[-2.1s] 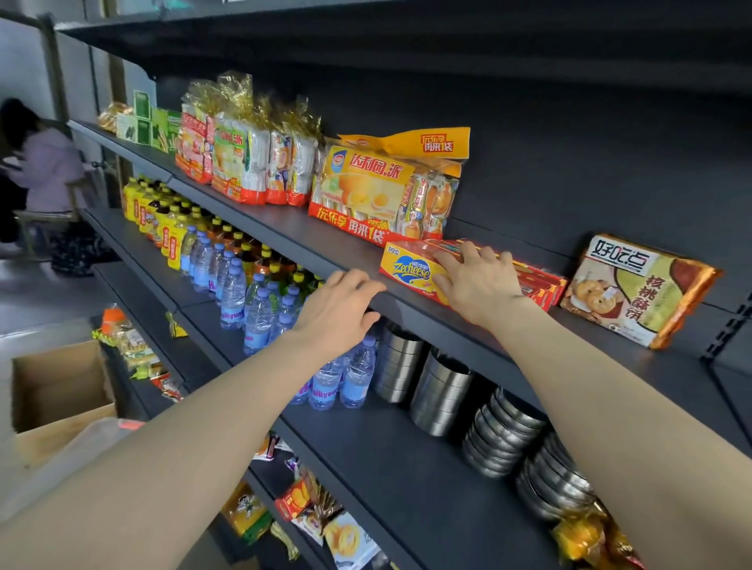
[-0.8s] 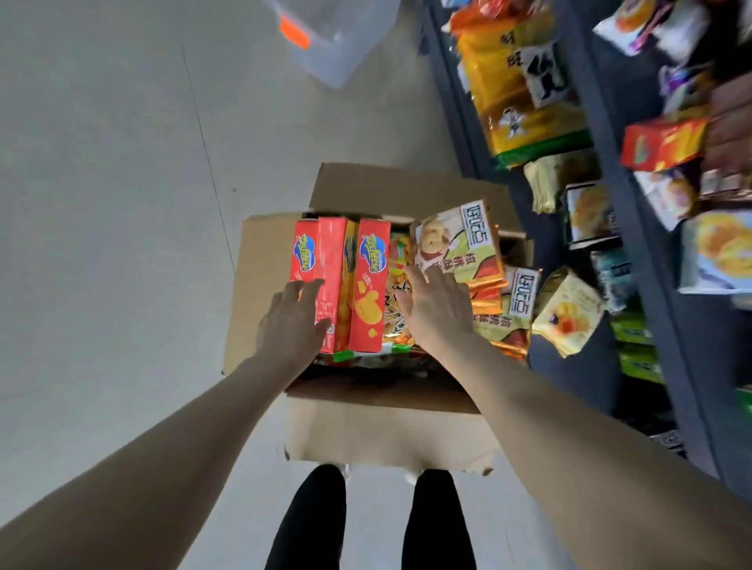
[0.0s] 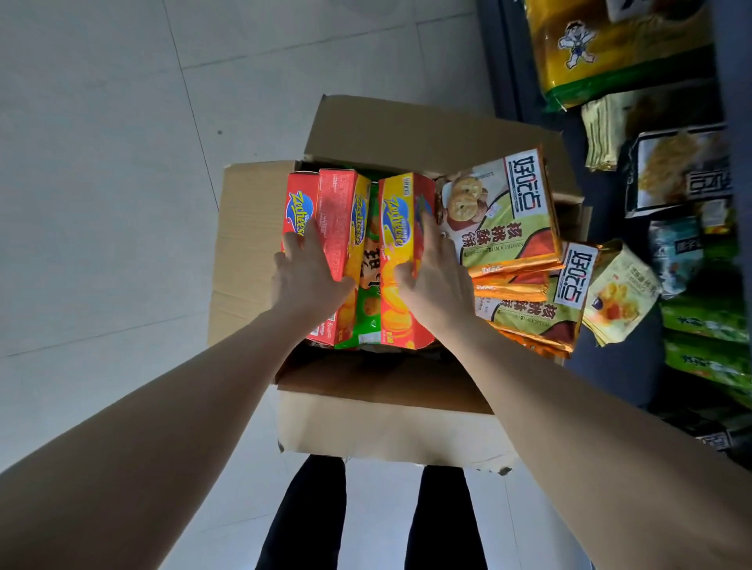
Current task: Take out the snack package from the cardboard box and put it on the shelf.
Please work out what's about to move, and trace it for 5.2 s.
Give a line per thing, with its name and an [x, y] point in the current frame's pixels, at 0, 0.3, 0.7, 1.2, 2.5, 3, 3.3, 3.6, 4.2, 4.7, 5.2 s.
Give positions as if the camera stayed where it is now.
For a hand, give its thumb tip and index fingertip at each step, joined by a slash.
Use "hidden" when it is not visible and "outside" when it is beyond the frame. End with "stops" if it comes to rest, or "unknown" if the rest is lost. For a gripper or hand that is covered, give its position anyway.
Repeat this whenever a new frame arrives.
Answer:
red and yellow cheese biscuit box: [405, 261] [408, 262] [525, 304] hidden hidden hidden hidden hidden hidden hidden hidden
red and yellow cheese biscuit box: [341, 256] [340, 257] [334, 287] hidden hidden hidden hidden hidden hidden hidden hidden
left hand: [348, 279]/[310, 221] [347, 268]/[310, 226] [343, 303]/[304, 245] unknown
right hand: [404, 260]/[429, 209] [402, 250]/[435, 209] [508, 280]/[566, 204] unknown

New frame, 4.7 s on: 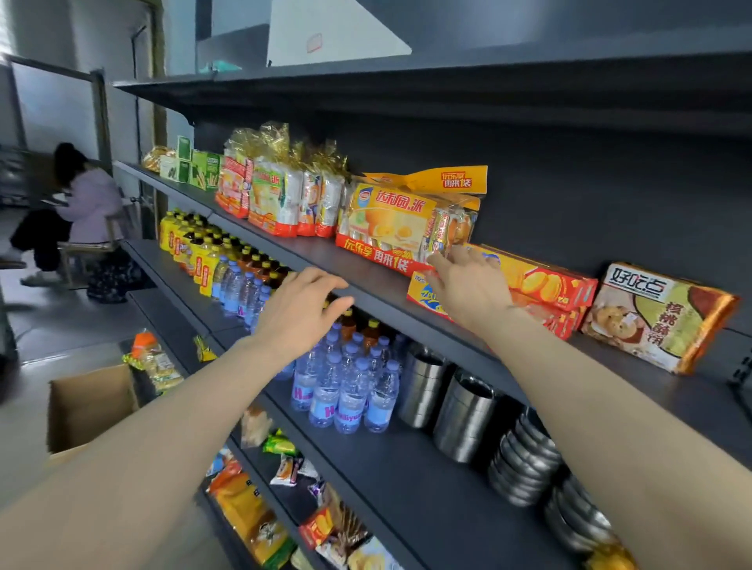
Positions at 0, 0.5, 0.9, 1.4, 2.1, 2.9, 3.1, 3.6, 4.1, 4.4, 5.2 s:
red and yellow cheese biscuit box: outside outside outside outside outside outside outside [232, 467] [414, 296] [464, 265] [513, 241]
walnut cookie packet: outside outside outside outside outside outside outside [346, 451] [633, 274] [682, 321] [654, 317]
left hand: [346, 298]/[342, 283] [173, 473]/[174, 461] outside outside outside outside outside [243, 472]/[229, 412] [423, 297]/[406, 245] [470, 257]/[446, 222] [505, 233]/[487, 214]
right hand: [430, 275]/[434, 261] [290, 452]/[300, 440] outside outside outside outside outside [370, 443]/[378, 400] [698, 266]/[708, 230] [716, 284]/[710, 270] [579, 244]/[570, 238]

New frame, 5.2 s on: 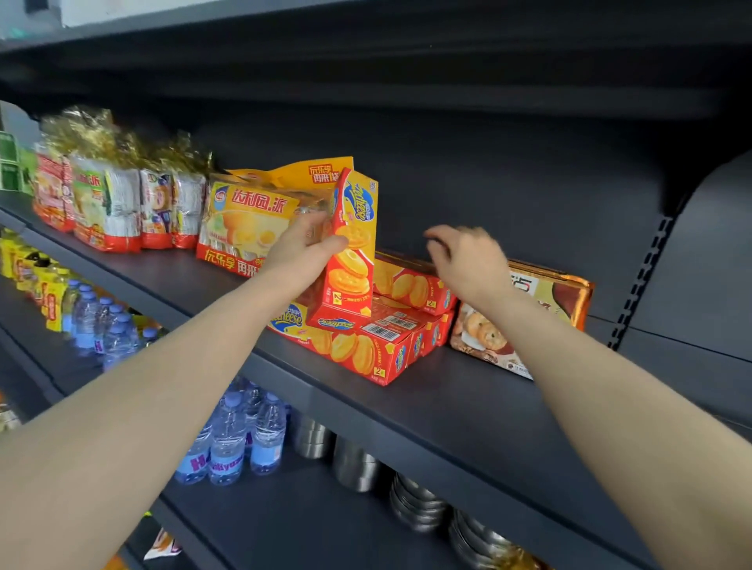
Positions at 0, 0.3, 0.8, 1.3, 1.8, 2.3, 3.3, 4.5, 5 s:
red and yellow cheese biscuit box: [350, 243] [383, 265] [380, 273] [339, 282] [169, 392] stops
left hand: [345, 234]/[329, 212] [387, 243]/[378, 228] [319, 323]/[317, 299] [301, 330]/[308, 294] [136, 379]/[142, 334] outside outside outside outside
right hand: [435, 242]/[429, 235] [411, 225]/[403, 234] [361, 239]/[360, 211] [325, 259]/[326, 240] [237, 297]/[247, 275] outside outside outside outside

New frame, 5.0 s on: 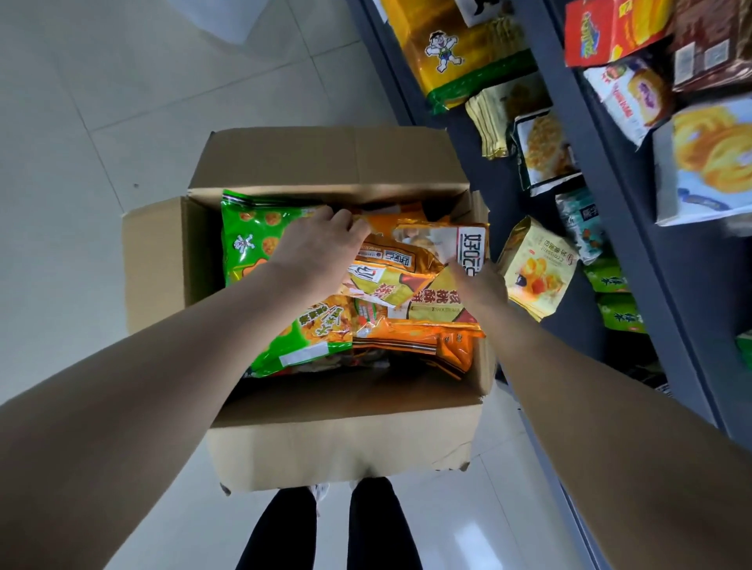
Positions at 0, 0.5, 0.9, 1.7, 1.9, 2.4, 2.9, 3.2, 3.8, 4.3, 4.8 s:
walnut cookie packet: [382, 273] [362, 283] [402, 307] hidden hidden hidden hidden hidden hidden hidden hidden
walnut cookie packet: [441, 276] [448, 278] [709, 385] hidden hidden hidden hidden hidden hidden hidden hidden
left hand: [346, 266]/[357, 222] [347, 288]/[307, 261] [373, 336]/[230, 188] unknown
right hand: [450, 255]/[472, 262] [462, 277]/[485, 224] outside unknown

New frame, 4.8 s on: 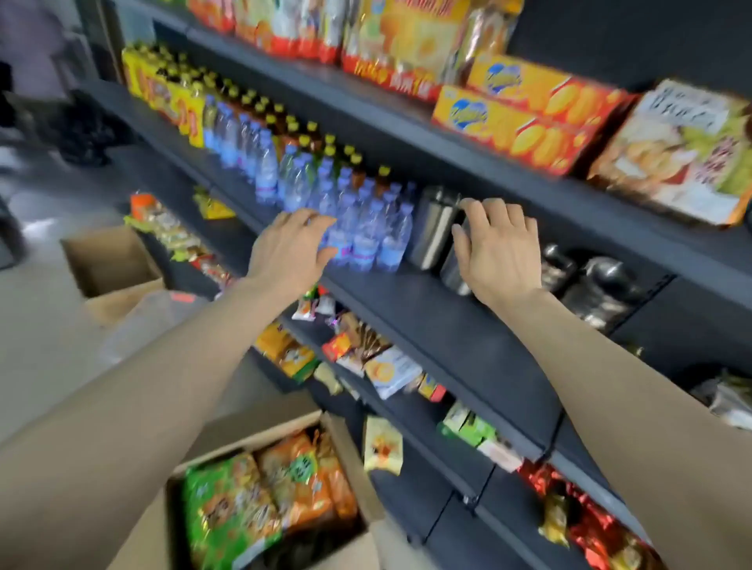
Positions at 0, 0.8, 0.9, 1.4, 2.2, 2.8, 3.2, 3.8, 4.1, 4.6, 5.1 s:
green rice cracker bag: [230, 511] [230, 511] [230, 511] [217, 457] [231, 435] [244, 436] [242, 438] [252, 435] [273, 438] [297, 454] [380, 428]
green rice cracker bag: hidden hidden hidden hidden [212, 468] [212, 468] [223, 492] [229, 485] [236, 493] [233, 456] [276, 348]
left hand: [329, 252]/[327, 221] [217, 503]/[209, 480] [223, 518]/[213, 495] [228, 524]/[209, 497] [247, 485]/[231, 466] [253, 473]/[242, 445] [222, 513]/[186, 512] [236, 495]/[208, 487] [231, 504]/[208, 490] [228, 454]/[209, 418] [276, 325]/[271, 275]
right hand: [463, 226]/[473, 211] [291, 445]/[295, 433] [294, 457]/[298, 445] [284, 465]/[287, 450] [279, 464]/[273, 427] [279, 472]/[278, 446] [283, 454]/[280, 422] [280, 453]/[285, 416] [300, 450]/[310, 420] [341, 444]/[338, 415] [448, 355]/[461, 349]

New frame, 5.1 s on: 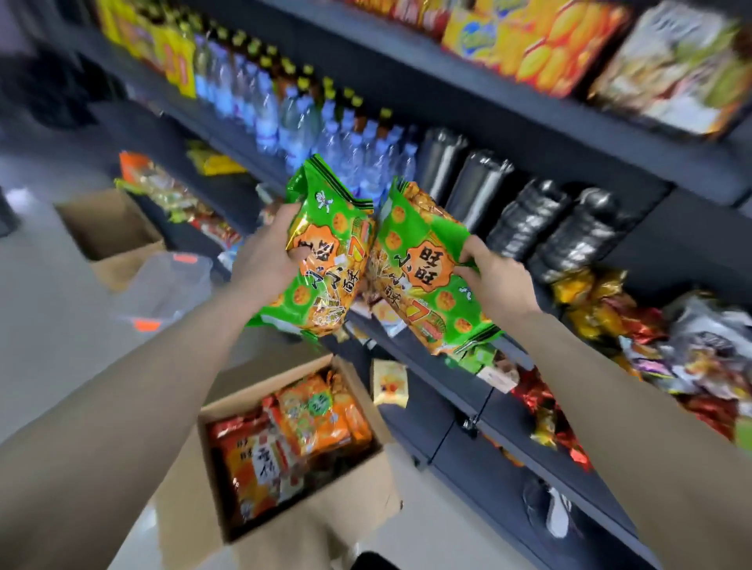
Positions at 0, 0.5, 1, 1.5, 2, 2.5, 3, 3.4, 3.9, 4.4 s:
green rice cracker bag: [428, 270] outside outside outside outside outside outside outside outside hidden
green rice cracker bag: [320, 253] [463, 59] outside [728, 19] [744, 24] outside outside outside outside outside
left hand: [307, 247]/[300, 203] [460, 37]/outside outside outside outside outside outside [691, 141]/[743, 40] [705, 131]/[726, 56] [677, 98]/[687, 48]
right hand: [458, 268]/[469, 262] outside outside outside outside outside outside outside outside outside

